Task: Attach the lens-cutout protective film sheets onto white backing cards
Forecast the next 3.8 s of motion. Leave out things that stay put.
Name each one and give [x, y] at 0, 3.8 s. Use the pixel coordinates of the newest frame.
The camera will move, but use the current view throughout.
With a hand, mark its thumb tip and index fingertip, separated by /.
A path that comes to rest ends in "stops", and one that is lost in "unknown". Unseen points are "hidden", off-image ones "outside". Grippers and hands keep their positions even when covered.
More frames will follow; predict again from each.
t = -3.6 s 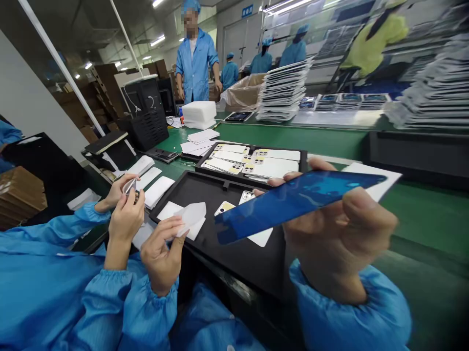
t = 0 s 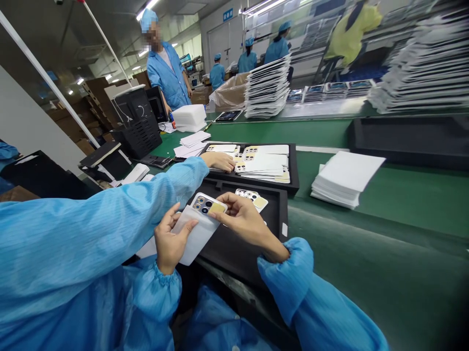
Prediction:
white phone back panel with blue inner film: [199, 224] [173, 223]
translucent white sleeve: [194, 235] [172, 223]
left hand: [197, 219]/[180, 203] [200, 202]/[199, 198]
right hand: [208, 214]/[212, 208] [336, 188]/[342, 187]

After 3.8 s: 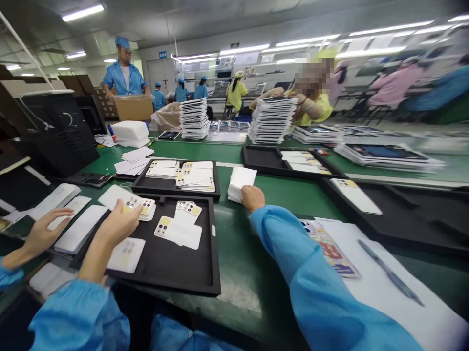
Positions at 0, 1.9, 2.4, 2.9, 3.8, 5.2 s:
white phone back panel with blue inner film: [178, 232] [177, 235] [176, 230] [178, 230] [215, 200] [158, 224]
translucent white sleeve: [243, 178] [155, 309] [151, 307] [147, 301] hidden hidden
left hand: [145, 222]/[145, 218] [42, 256]/[95, 245] [76, 265]/[84, 245] [90, 248]/[106, 228] unknown
right hand: [240, 194]/[242, 193] [162, 238]/[171, 225] [162, 236]/[162, 222] [160, 230]/[160, 211] [247, 178]/[228, 174] [166, 210]/[171, 197]

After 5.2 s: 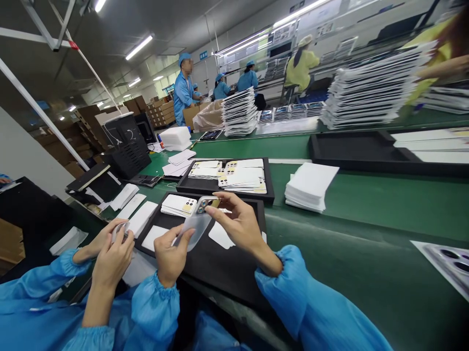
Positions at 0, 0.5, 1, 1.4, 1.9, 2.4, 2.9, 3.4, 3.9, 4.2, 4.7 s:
white phone back panel with blue inner film: [198, 220] [196, 228] [189, 207] [182, 212] [171, 218] [181, 227] [189, 233] [161, 245] stops
translucent white sleeve: hidden [191, 240] [173, 212] [167, 216] [168, 219] [179, 227] [187, 234] [159, 245] stops
right hand: [206, 208]/[212, 197] [206, 213]/[209, 204] [212, 203]/[221, 199] [207, 207]/[210, 202] [198, 217]/[189, 215] [208, 208]/[205, 210] [206, 233]/[210, 219] [192, 242]/[196, 235] [205, 238]/[201, 231] [277, 205]/[275, 208] [313, 197]/[313, 200]

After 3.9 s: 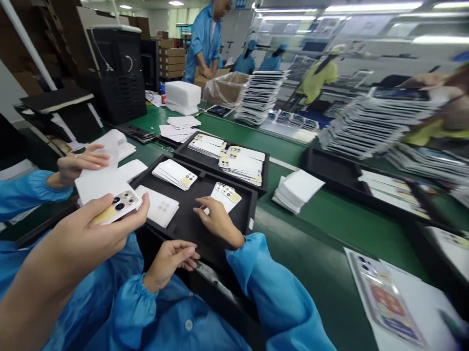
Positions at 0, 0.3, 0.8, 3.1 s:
translucent white sleeve: [303, 185] [303, 185] [303, 185] [183, 236]
left hand: [177, 234]/[183, 236] [209, 241]/[211, 235] [208, 240]/[212, 235] [190, 228]/[185, 231]
right hand: [195, 209]/[191, 202] [269, 195]/[263, 198] [296, 196]/[291, 199] [235, 187]/[243, 182]

